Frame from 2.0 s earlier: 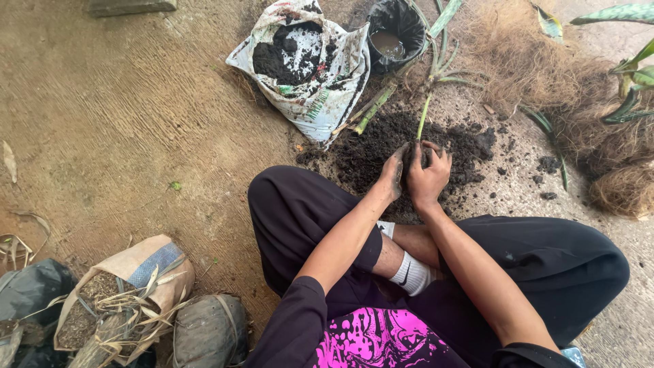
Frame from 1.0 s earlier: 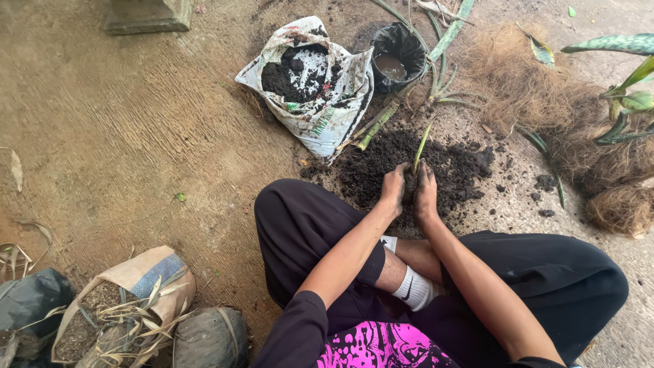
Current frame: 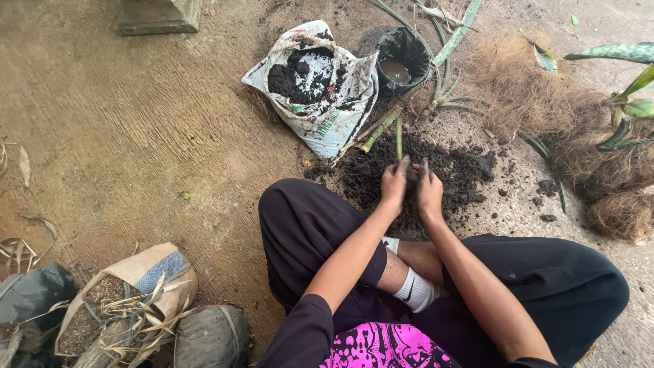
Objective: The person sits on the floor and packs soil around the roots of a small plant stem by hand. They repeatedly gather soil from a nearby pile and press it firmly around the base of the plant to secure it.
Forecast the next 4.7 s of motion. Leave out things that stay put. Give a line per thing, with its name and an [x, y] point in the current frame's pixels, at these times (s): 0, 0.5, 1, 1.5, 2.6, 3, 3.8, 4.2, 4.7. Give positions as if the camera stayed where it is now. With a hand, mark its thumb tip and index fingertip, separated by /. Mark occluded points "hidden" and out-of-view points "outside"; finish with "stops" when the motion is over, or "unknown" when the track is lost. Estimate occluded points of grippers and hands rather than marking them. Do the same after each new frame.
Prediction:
soil ball with green plant stem: [411, 179] [409, 176] [411, 180] [406, 175] [421, 181] [423, 188] [419, 182] [425, 187] [428, 186]
left hand: [406, 161]/[409, 170] [396, 158]/[417, 166] [402, 166]/[416, 168] [398, 161]/[412, 166] [434, 179]/[433, 171] [436, 185]/[435, 178] [424, 173]/[424, 167] [433, 186]/[435, 177] [431, 182]/[437, 175]
right hand: [426, 164]/[414, 169] [409, 170]/[408, 162] [408, 175]/[404, 170] [426, 156]/[427, 146] [438, 170]/[424, 168] [438, 175]/[425, 174] [438, 163]/[423, 166] [444, 168]/[428, 169] [449, 170]/[425, 169]

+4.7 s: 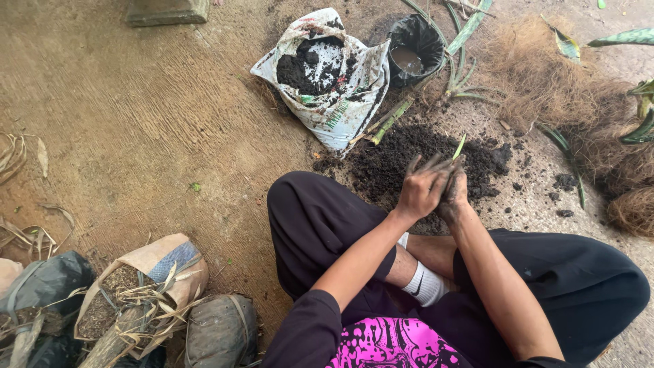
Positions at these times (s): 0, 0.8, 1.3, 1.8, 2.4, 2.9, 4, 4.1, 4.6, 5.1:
soil ball with green plant stem: [439, 179] [419, 168] [415, 170] [408, 158] [416, 168] [421, 171] [424, 179] [424, 177] [412, 175] [416, 175]
left hand: [443, 174]/[450, 167] [398, 147]/[436, 155] [404, 155]/[418, 157] [388, 141]/[406, 143] [406, 152]/[419, 154] [411, 155]/[424, 162] [422, 168]/[420, 160] [414, 160]/[414, 153] [397, 154]/[397, 150] [422, 169]/[419, 159]
right hand: [462, 162]/[437, 161] [414, 171]/[430, 150] [419, 165]/[428, 148] [405, 169]/[421, 149] [415, 166]/[412, 150] [448, 155]/[450, 139] [447, 156]/[419, 162] [445, 157]/[418, 164] [422, 164]/[407, 166] [426, 158]/[416, 159]

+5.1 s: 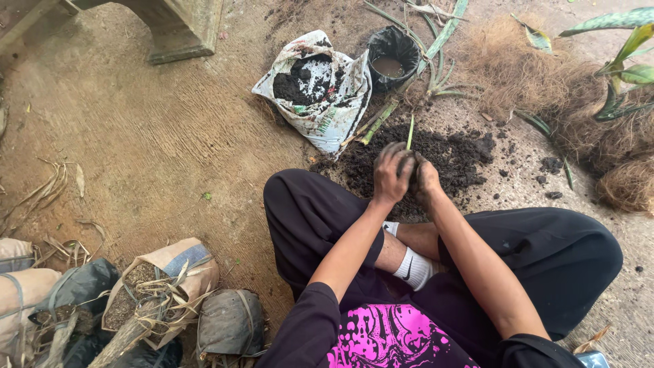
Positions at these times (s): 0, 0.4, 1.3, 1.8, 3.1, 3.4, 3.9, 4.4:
soil ball with green plant stem: [408, 169] [411, 170] [414, 167] [415, 167] [416, 168] [423, 170] [402, 165] [396, 168]
left hand: [408, 160]/[406, 152] [417, 165]/[416, 156] [420, 167]/[411, 150] [421, 167]/[413, 152] [415, 159]/[412, 152] [416, 162]/[418, 150] [380, 147]/[408, 150] [385, 157]/[395, 156]
right hand: [418, 154]/[408, 155] [422, 149]/[409, 153] [424, 152]/[412, 153] [426, 152]/[412, 155] [432, 153]/[416, 155] [440, 153]/[422, 155] [415, 148]/[421, 136] [390, 162]/[393, 154]

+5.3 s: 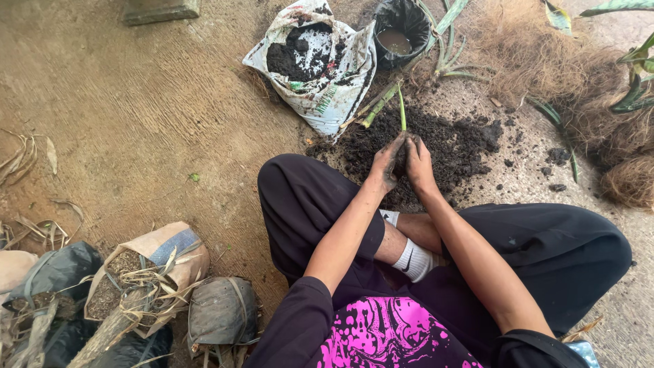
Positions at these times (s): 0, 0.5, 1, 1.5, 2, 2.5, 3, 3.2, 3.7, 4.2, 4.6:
soil ball with green plant stem: [403, 151] [405, 147] [402, 150] [403, 150] [413, 154] [416, 159] [409, 156] [406, 155] [397, 152] [417, 158] [414, 163]
left hand: [399, 138]/[405, 139] [392, 134]/[401, 132] [385, 134]/[405, 145] [394, 143]/[407, 142] [402, 139]/[405, 133] [407, 140]/[412, 138] [394, 137]/[407, 138] [396, 139]/[408, 146] [381, 139]/[402, 137] [397, 137]/[414, 139] [414, 152]/[412, 134]
right hand: [410, 141]/[403, 141] [420, 136]/[407, 137] [410, 140]/[409, 140] [395, 149]/[408, 124] [423, 135]/[413, 144] [419, 142]/[414, 148] [421, 137]/[410, 146] [415, 137]/[412, 141] [384, 155]/[382, 142] [434, 132]/[422, 130] [420, 149]/[409, 144]

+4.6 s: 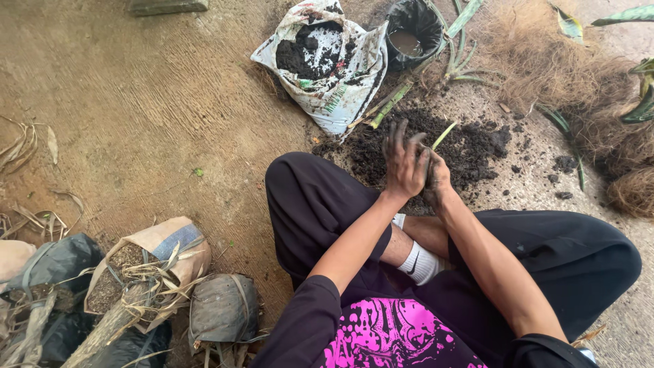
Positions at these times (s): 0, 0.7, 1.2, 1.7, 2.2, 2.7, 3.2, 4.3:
left hand: [424, 152]/[421, 134] [389, 134]/[399, 130] [393, 139]/[402, 134] [396, 140]/[399, 137] [428, 151]/[415, 128] [389, 137]/[405, 133] [406, 143]/[402, 134] [424, 150]/[421, 131]
right hand: [428, 149]/[416, 144] [436, 132]/[420, 141] [430, 138]/[420, 137] [428, 142]/[421, 145] [436, 142]/[426, 145] [429, 134]/[417, 142] [428, 137]/[421, 140] [435, 141]/[422, 149]

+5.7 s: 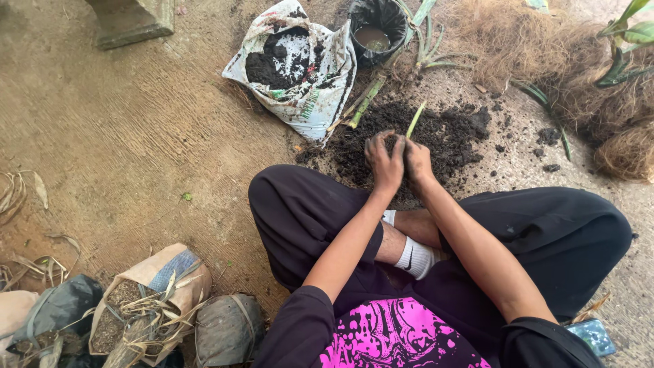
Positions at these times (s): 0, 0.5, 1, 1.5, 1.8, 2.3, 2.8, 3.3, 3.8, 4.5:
soil ball with green plant stem: [399, 151] [392, 146] [397, 153] [405, 142] [410, 149] [416, 149] [413, 156] [417, 149] [400, 141] [369, 120]
left hand: [400, 140]/[391, 137] [371, 130]/[392, 130] [381, 139]/[398, 136] [383, 133]/[401, 129] [428, 142]/[425, 134] [431, 148]/[430, 142] [437, 160]/[442, 141] [429, 150]/[437, 130] [400, 116]/[408, 121] [359, 103]/[369, 102]
right hand: [406, 137]/[396, 141] [391, 134]/[402, 127] [388, 147]/[388, 139] [415, 126]/[442, 103] [432, 128]/[411, 128] [422, 137]/[412, 143] [434, 139]/[415, 131] [431, 136]/[415, 133] [422, 118]/[419, 113] [389, 168]/[416, 144]

